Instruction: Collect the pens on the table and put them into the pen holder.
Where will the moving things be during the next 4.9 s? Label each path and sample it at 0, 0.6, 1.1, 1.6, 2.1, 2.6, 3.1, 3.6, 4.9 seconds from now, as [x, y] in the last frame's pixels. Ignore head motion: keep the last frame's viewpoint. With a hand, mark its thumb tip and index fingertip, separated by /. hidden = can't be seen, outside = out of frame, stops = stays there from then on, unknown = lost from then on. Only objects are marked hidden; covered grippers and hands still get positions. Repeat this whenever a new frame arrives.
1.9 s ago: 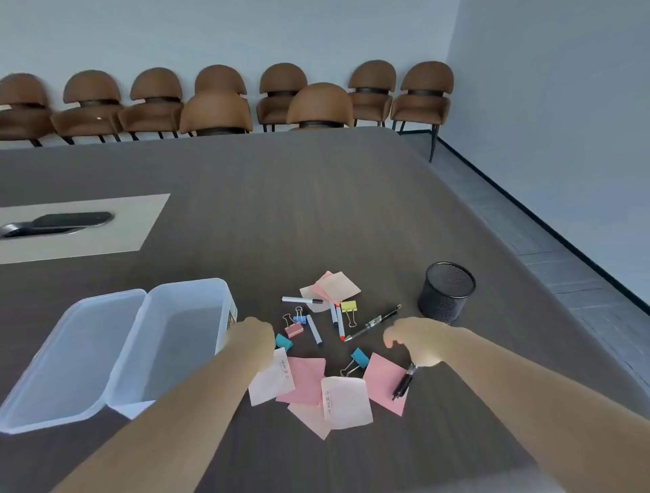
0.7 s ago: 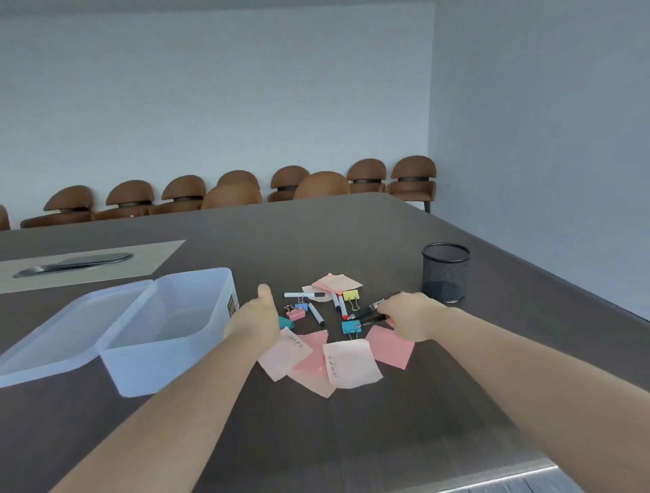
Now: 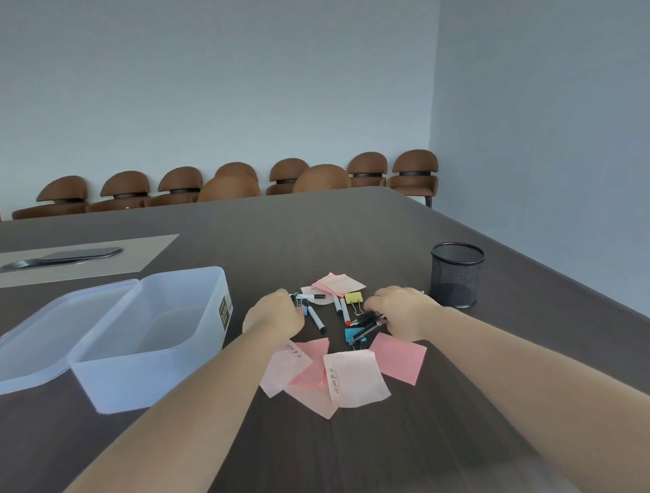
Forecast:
bunch of black and red pens: [372, 324] [367, 294] [346, 286] [339, 287] [345, 286] [363, 263] [362, 278] [393, 241] [459, 264]
bunch of white and black pens: [315, 318] [311, 300] [290, 269] [291, 286] [293, 285] [303, 250] [318, 272] [340, 237] [448, 276]
left hand: [297, 303]/[283, 305] [317, 307]/[311, 318] [289, 275]/[290, 275] [297, 294]/[299, 290] [306, 281]/[303, 282] [316, 231]/[315, 243] [329, 270]/[329, 275] [352, 231]/[347, 241] [440, 209]/[432, 207]
right hand: [391, 320]/[368, 310] [370, 295]/[372, 290] [342, 285]/[343, 284] [335, 303]/[337, 289] [343, 299]/[346, 296] [340, 251]/[353, 268] [335, 279]/[339, 280] [371, 235]/[380, 248] [455, 217]/[461, 207]

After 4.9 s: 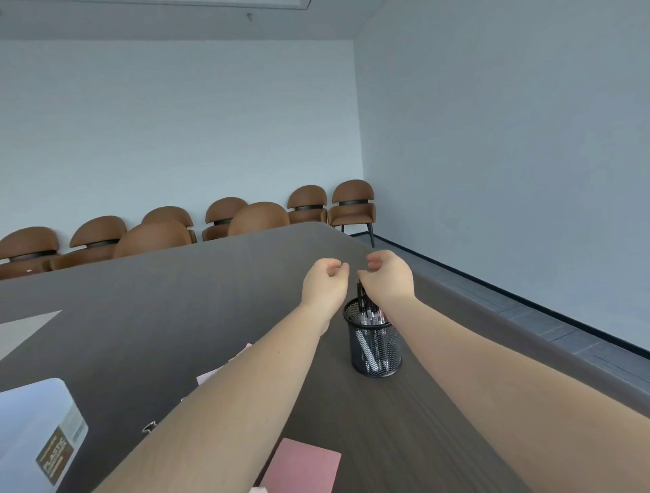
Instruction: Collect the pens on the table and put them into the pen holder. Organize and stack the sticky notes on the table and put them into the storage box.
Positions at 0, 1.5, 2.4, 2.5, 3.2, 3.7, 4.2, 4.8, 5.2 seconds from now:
pale pink sticky note with writing: hidden [214, 490] outside outside outside [150, 473] outside outside outside
bright pink sticky note: [302, 470] [305, 471] [259, 485] outside outside [278, 486] [284, 469] [265, 382] [244, 392]
left hand: [344, 263]/[340, 258] [189, 469]/[183, 468] outside outside outside [144, 475]/[153, 437] outside outside outside
right hand: [364, 268]/[371, 254] outside/[300, 441] outside/[245, 478] outside outside outside/[259, 488] outside/[279, 470] [249, 383]/[254, 369] [224, 392]/[227, 373]

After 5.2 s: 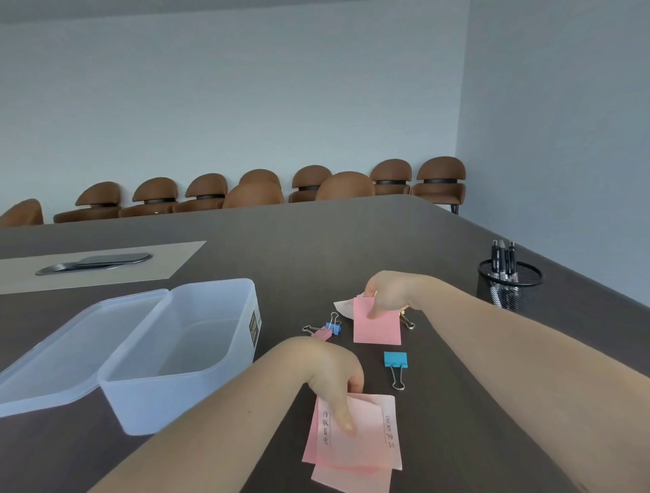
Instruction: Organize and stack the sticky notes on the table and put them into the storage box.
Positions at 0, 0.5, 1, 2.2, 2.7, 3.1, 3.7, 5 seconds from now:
pale pink sticky note with writing: [365, 431] [365, 414] [364, 398] [364, 385] [363, 385] [344, 358] hidden hidden
pale pink sticky note with writing: [349, 434] [350, 420] [349, 403] [350, 392] [350, 391] [335, 367] hidden hidden
bright pink sticky note: [377, 320] [384, 313] [365, 298] [367, 318] [371, 311] [364, 303] [360, 343] [359, 342]
bright pink sticky note: [335, 447] [338, 436] [336, 419] [339, 411] [340, 409] [333, 384] hidden hidden
plain pale pink sticky note: [352, 474] [354, 470] [348, 420] [347, 412] [350, 425] [362, 401] hidden hidden
small pile of pink sticky notes: [347, 307] [347, 307] [348, 306] [357, 304] [361, 297] [358, 279] hidden hidden
left hand: [359, 421]/[354, 400] [359, 408]/[357, 387] [357, 393]/[358, 377] [359, 387]/[352, 379] [358, 387]/[352, 377] [330, 360]/[332, 356] [360, 284]/[360, 300] [324, 298]/[337, 317]
right hand: [371, 313]/[367, 301] [379, 302]/[377, 296] [363, 285]/[374, 295] [365, 317]/[379, 301] [363, 314]/[377, 303] [352, 301]/[350, 290] [345, 344]/[348, 324] [372, 342]/[353, 306]

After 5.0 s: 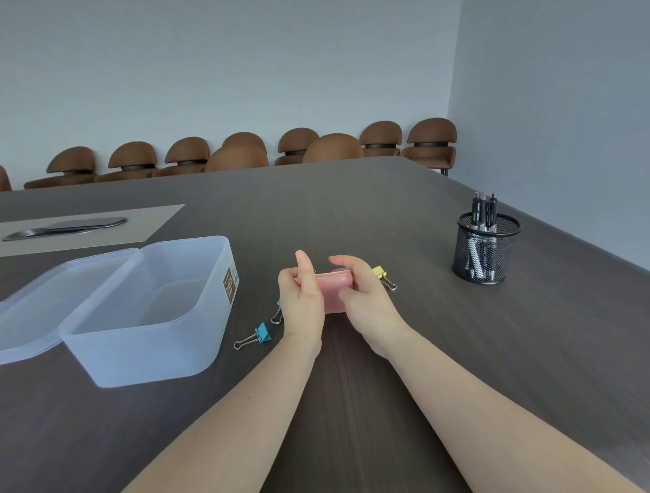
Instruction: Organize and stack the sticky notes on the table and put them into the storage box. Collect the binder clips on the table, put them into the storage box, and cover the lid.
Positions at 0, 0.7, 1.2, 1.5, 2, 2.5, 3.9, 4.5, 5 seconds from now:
bright pink sticky note: [331, 291] [329, 281] [270, 240] [188, 238] [184, 286] [180, 300] [171, 295] stops
left hand: [298, 250]/[312, 270] [305, 274]/[308, 269] [250, 223]/[252, 217] [172, 222]/[177, 221] [157, 271]/[166, 271] [198, 282]/[190, 286] [307, 285]/[286, 261] [291, 280]/[277, 278] [291, 279]/[282, 280]
right hand: [348, 294]/[329, 259] [355, 283]/[346, 269] [299, 243]/[295, 239] [243, 219]/[236, 224] [211, 256]/[220, 268] [215, 257]/[223, 268] [340, 287]/[356, 262] [358, 275]/[364, 277] [302, 284]/[311, 277]

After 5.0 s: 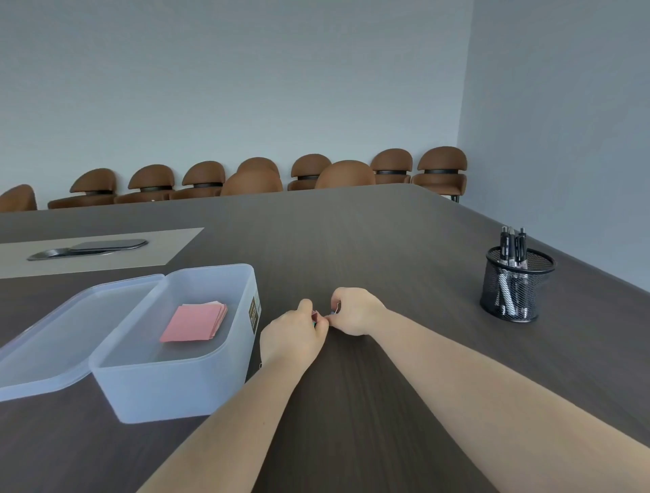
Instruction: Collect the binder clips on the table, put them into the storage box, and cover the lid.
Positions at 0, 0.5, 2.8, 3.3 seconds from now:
pink binder clip: [315, 317] [317, 258] hidden hidden
translucent plastic box lid: [71, 333] [71, 333] [70, 303] [189, 281]
left hand: [316, 310]/[306, 311] [324, 255]/[322, 265] [1, 324]/[33, 335] [155, 337]/[138, 304]
right hand: [326, 315]/[334, 308] [324, 285]/[338, 287] [241, 320]/[234, 328] [241, 321]/[239, 328]

